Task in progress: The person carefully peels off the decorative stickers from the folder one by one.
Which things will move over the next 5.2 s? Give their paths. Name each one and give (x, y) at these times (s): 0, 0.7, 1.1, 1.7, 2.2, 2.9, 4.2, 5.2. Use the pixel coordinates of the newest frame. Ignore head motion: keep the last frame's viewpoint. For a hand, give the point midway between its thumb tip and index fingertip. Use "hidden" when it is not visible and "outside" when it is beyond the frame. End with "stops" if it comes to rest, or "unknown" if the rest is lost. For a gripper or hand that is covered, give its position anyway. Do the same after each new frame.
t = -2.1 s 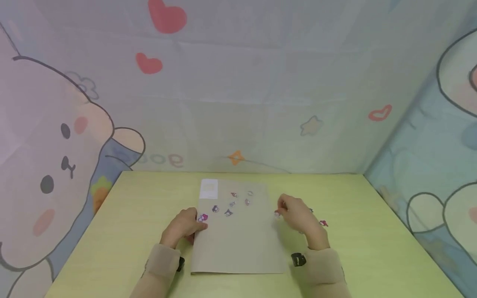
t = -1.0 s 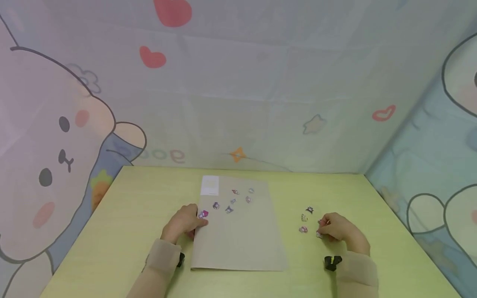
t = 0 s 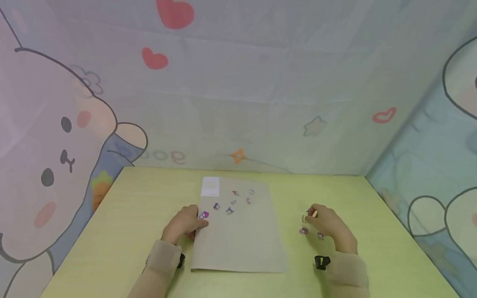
dark purple pointy-eared sticker: (230, 210) (230, 210) (230, 210) (229, 211) (230, 210) (232, 202) (292, 212) hidden
right hand: (308, 213) (251, 202) (238, 201) (238, 203) (237, 202) (242, 197) (295, 204) (272, 199)

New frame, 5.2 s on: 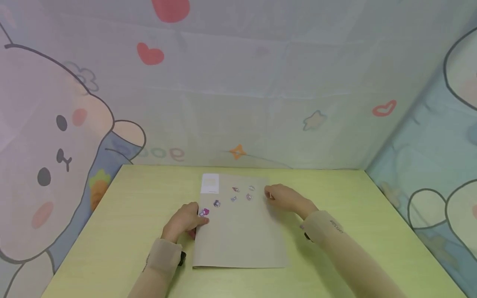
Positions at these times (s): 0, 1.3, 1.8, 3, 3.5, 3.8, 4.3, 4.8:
round purple cartoon sticker: (217, 203) (217, 202) (217, 203) (285, 182) (300, 195) stops
right hand: (273, 195) (226, 197) (226, 196) (288, 177) (303, 188) (303, 190) (301, 192) (285, 185)

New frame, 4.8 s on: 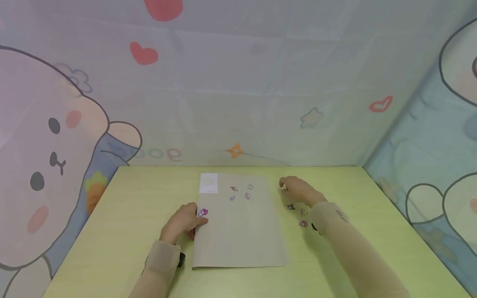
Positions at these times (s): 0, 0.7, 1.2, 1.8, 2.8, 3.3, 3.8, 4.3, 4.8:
magenta and white cartoon sticker: (203, 212) (203, 212) (203, 212) (203, 212) (202, 214) (202, 214) (203, 213) (232, 196) (295, 184)
right hand: (284, 186) (246, 184) (239, 185) (240, 188) (213, 207) (212, 205) (215, 206) (240, 191) (297, 181)

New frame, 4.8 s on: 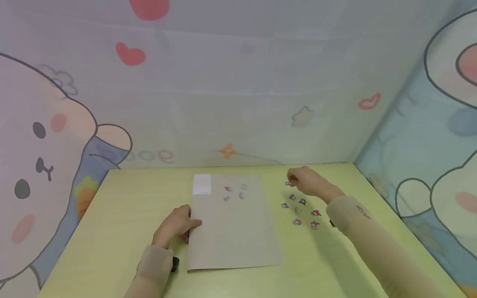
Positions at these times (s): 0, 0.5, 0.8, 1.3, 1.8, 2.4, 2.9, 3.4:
magenta and white cartoon sticker: (289, 183) (312, 196) (314, 200) stops
right hand: (291, 179) (313, 191) (315, 195) (316, 195) (316, 188) (271, 176) (248, 181) (248, 182)

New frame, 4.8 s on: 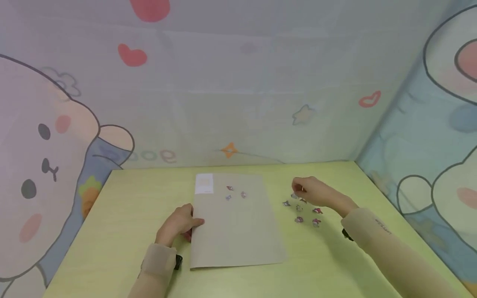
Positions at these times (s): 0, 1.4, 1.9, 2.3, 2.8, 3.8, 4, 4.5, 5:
pale lilac round sticker: (294, 195) (335, 213) stops
right hand: (297, 190) (318, 193) (279, 185) (259, 185) (249, 191) (248, 191) (248, 190) (249, 191) (255, 191)

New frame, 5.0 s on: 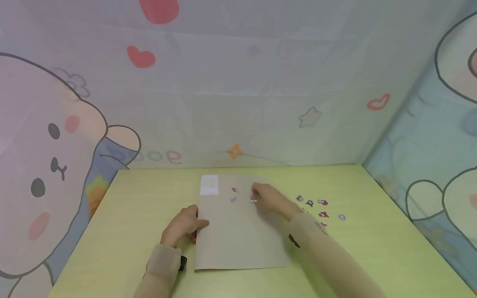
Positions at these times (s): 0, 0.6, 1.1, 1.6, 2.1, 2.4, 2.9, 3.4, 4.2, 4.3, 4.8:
light pink and purple sticker: (253, 200) (294, 205) (331, 206) (337, 202) stops
right hand: (260, 194) (298, 199) (331, 200) (336, 196) (334, 196) (335, 196) (325, 186) (269, 185) (241, 195) stops

